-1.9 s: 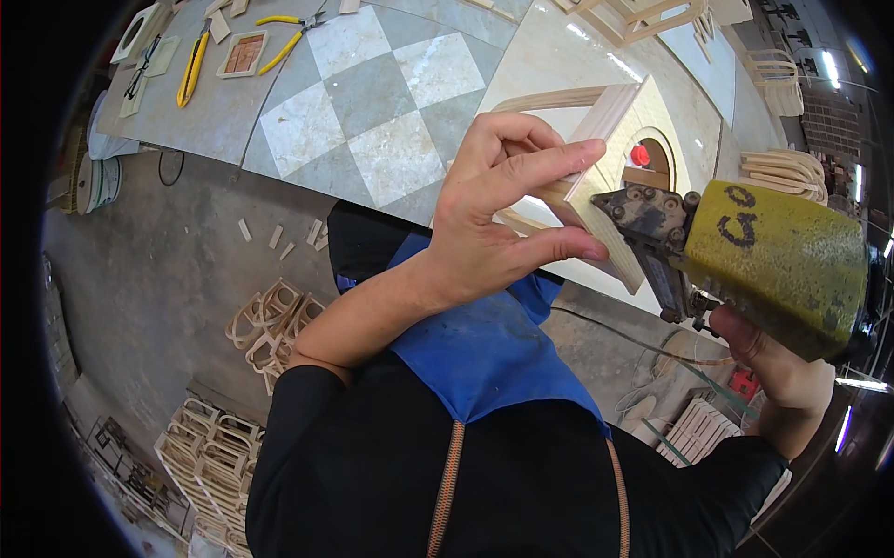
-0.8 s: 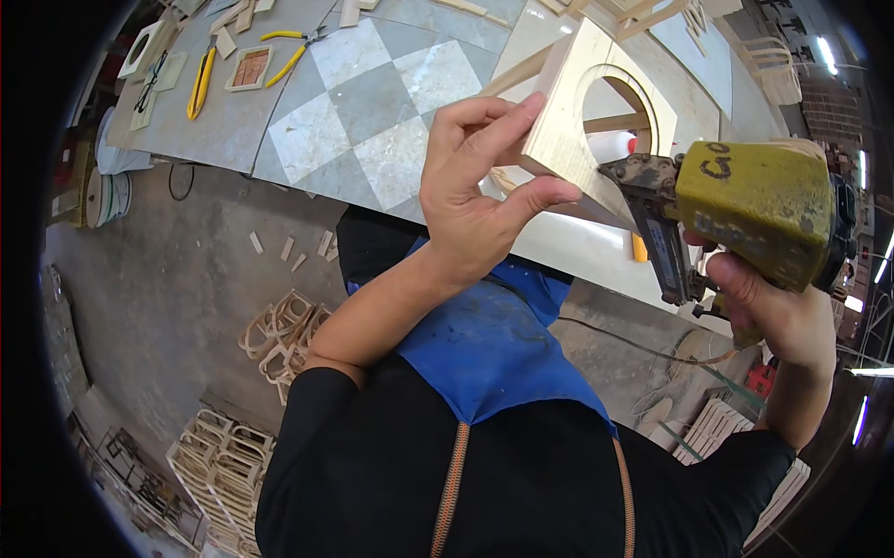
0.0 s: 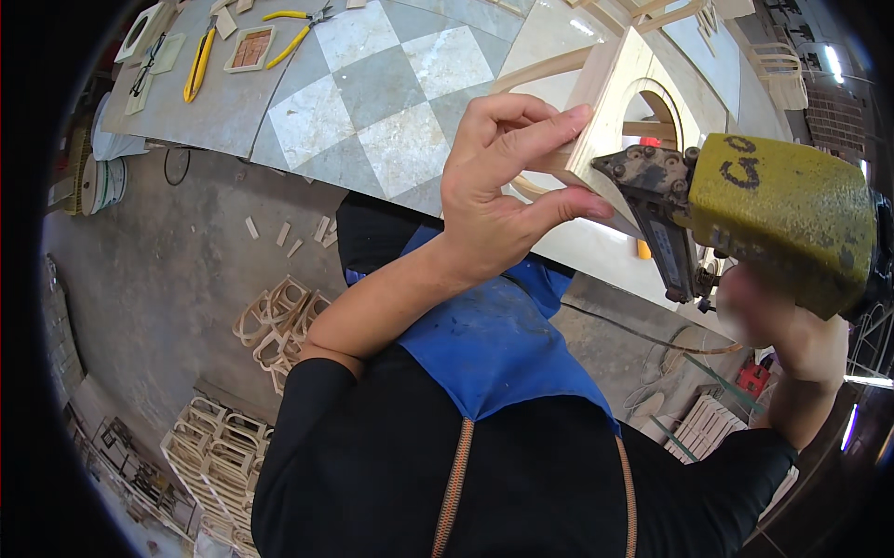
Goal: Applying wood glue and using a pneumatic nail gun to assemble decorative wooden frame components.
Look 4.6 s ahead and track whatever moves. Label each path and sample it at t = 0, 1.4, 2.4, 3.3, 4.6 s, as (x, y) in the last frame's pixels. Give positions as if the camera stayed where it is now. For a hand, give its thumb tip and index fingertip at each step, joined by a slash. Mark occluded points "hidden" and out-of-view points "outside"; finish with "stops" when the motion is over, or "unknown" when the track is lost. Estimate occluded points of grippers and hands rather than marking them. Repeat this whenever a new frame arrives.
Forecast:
arched wooden frame with round-holed plate: (601, 126) (596, 118) (522, 193) (516, 186) (501, 197)
yellow-green pneumatic nail gun: (754, 216) (750, 225) (718, 263) (691, 231) (691, 231)
dark claw hammer: hidden hidden (654, 176) (654, 176) (630, 172)
left hand: (590, 210)/(582, 117) (595, 208)/(580, 107) (556, 195)/(561, 139) (550, 167)/(552, 149) (548, 167)/(552, 164)
right hand: (723, 289)/(726, 232) (719, 280)/(729, 227) (706, 276)/(714, 276) (664, 222)/(678, 206) (624, 267)/(638, 211)

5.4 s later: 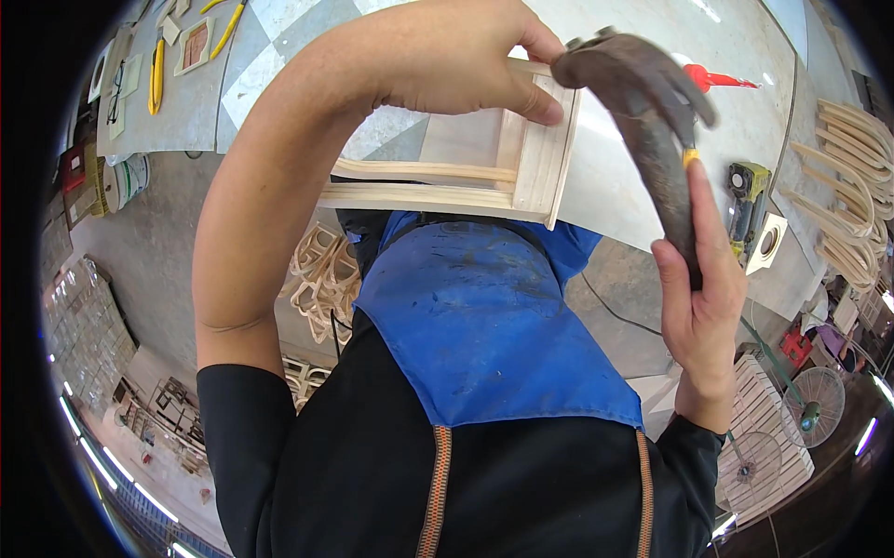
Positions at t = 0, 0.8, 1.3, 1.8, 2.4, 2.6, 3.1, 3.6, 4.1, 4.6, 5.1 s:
arched wooden frame with round-holed plate: (482, 153) (479, 146) (645, 65) outside (567, 22) (566, 38) (564, 74) (566, 73) (573, 52) (485, 12) outside
yellow-green pneumatic nail gun: (746, 198) (746, 198) (746, 198) (746, 187) (839, 257) (855, 309) (844, 349) (840, 336) (839, 293) (847, 179) (877, 186)
dark claw hammer: (657, 153) (780, 205) (793, 193) (721, 244) (721, 244) (721, 244) hidden hidden hidden hidden hidden
left hand: (541, 107)/(539, 95) (549, 119)/(555, 88) (643, 113)/outside outside (589, 198)/outside (592, 217)/(552, 5) (575, 260)/(553, 73) (564, 264)/(553, 90) (550, 223)/(519, 27) outside (527, 108)/outside
right hand: (657, 247)/(684, 170) (722, 240)/(747, 218) (724, 208)/(741, 196) (735, 216)/(754, 197) (818, 270)/(819, 250) (821, 337)/(830, 290) unknown

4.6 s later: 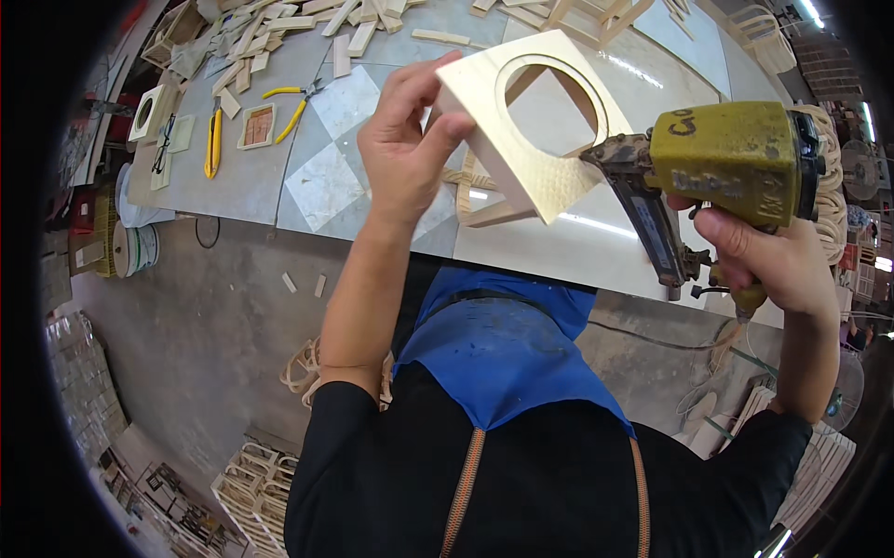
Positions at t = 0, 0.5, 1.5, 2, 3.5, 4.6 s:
arched wooden frame with round-holed plate: (524, 139) (527, 113) (533, 134) (509, 122) (491, 171) (546, 149)
yellow-green pneumatic nail gun: (712, 165) (701, 154) (707, 182) (726, 145) (775, 228) (763, 205)
left hand: (480, 121)/(447, 61) (547, 186)/(490, 102) (566, 211)/(527, 126) (485, 149)/(438, 79) (367, 113)/(436, 90) (491, 68)/(522, 60)
right hand: (707, 224)/(697, 192) (689, 208)/(675, 175) (699, 246)/(689, 190) (732, 207)/(710, 154) (745, 272)/(746, 228) (773, 271)/(765, 229)

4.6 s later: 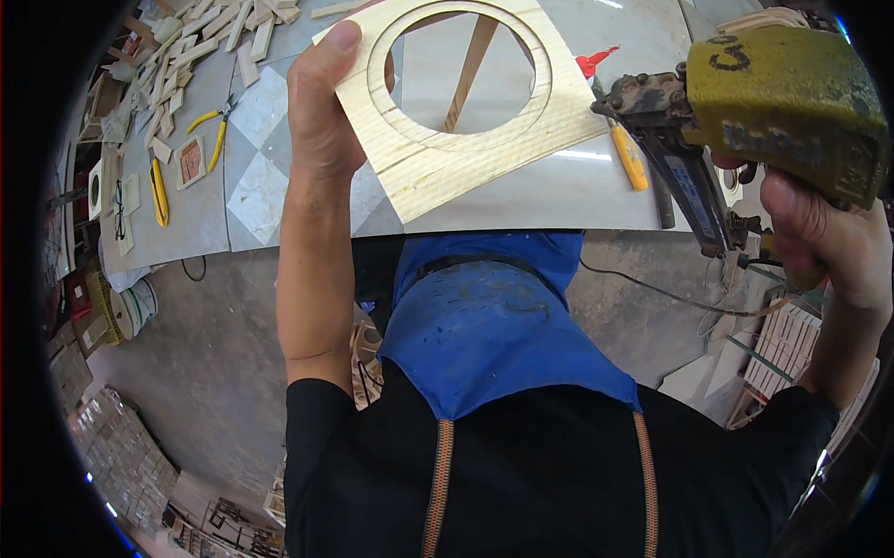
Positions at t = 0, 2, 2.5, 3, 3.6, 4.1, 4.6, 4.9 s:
arched wooden frame with round-holed plate: (461, 91) (474, 79) (395, 91) (389, 139) (465, 134) (497, 182) (483, 111) (479, 69)
yellow-green pneumatic nail gun: (768, 112) (794, 101) (774, 185) (727, 167) (704, 152) (708, 172) stops
dark claw hammer: (661, 188) (661, 188) (661, 188) (661, 188) (661, 188) (661, 188) (661, 188) (664, 130)
left hand: (350, 22)/outside outside/(418, 10) (288, 38)/(307, 55) (273, 79)/(298, 83) (309, 60)/(360, 71) (362, 81)/(424, 109) (478, 170)/(415, 57) (433, 11)/outside
right hand: (794, 202)/(773, 144) (890, 312)/(887, 290) (764, 223)/(771, 184) (723, 180)/(729, 180) (702, 169)/(716, 155) (557, 230)/(542, 191) (512, 161)/(477, 176) (638, 155)/(655, 135)

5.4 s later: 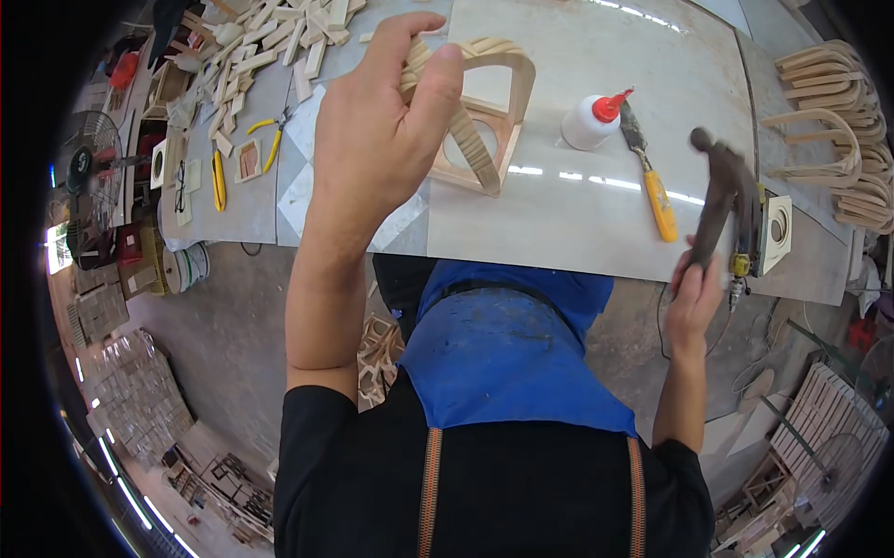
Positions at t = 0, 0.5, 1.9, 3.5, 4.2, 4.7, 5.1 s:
arched wooden frame with round-holed plate: (468, 112) (473, 111) (353, 182) (283, 420) (348, 409) hidden hidden
dark claw hammer: (717, 206) (550, 193) (701, 200) (705, 146) (693, 165) (700, 154) (700, 184)
left hand: (437, 58)/(436, 34) (445, 51)/(447, 33) (176, 206)/(202, 162) (275, 426)/(268, 425) (359, 398)/(355, 396) (266, 352)/(260, 339) (364, 330)/(361, 328)
right hand: (692, 262)/(687, 246) (582, 268)/(580, 216) (697, 249)/(713, 224) (714, 181)/(725, 159) (725, 231)/(742, 217) (703, 195)/(714, 178) (713, 193)/(728, 172)

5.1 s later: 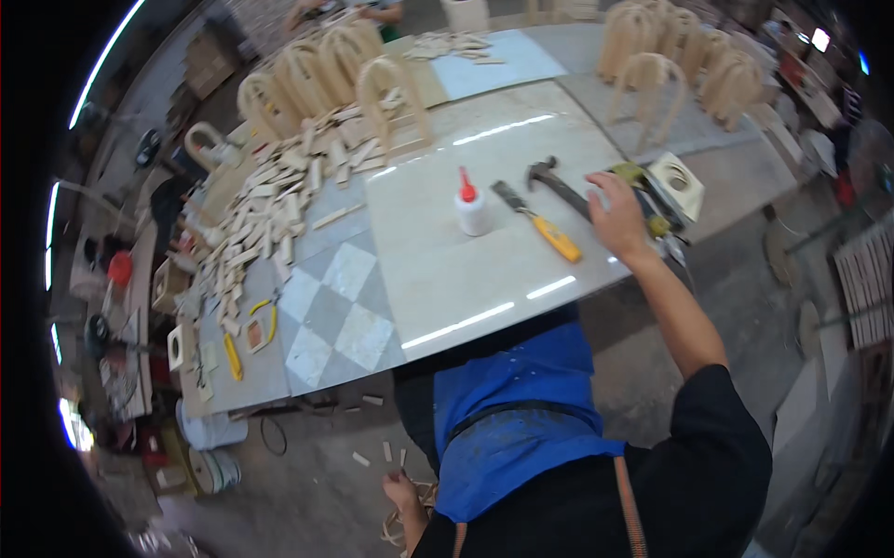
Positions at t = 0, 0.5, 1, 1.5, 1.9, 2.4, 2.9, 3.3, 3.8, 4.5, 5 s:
arched wooden frame with open square base: (394, 109) (394, 109) (377, 72) (309, 283) (331, 276) (354, 290) (418, 237) stops
white glue bottle with red nozzle: (471, 211) (471, 211) (471, 211) (471, 211) (471, 211) (463, 214) (495, 121) (433, 169) (427, 179) (425, 173) (434, 159)
left hand: (401, 479)/(398, 479) (377, 418)/(386, 424) (385, 375)/(379, 372) (268, 342)/(283, 293) (344, 305)/(339, 293) (364, 316)/(301, 289) (432, 301)/(368, 234) (434, 308)/(374, 234) (438, 303)/(370, 228) stops
right hand: (588, 195)/(585, 172) (430, 109)/(440, 92) (396, 77)/(399, 82) (370, 284)/(354, 309) (488, 239)/(450, 266) (480, 209)/(451, 224) (504, 144)/(489, 104) (453, 235)/(447, 133) (435, 239)/(443, 139) (423, 234)/(449, 126) (433, 209)/(456, 106)

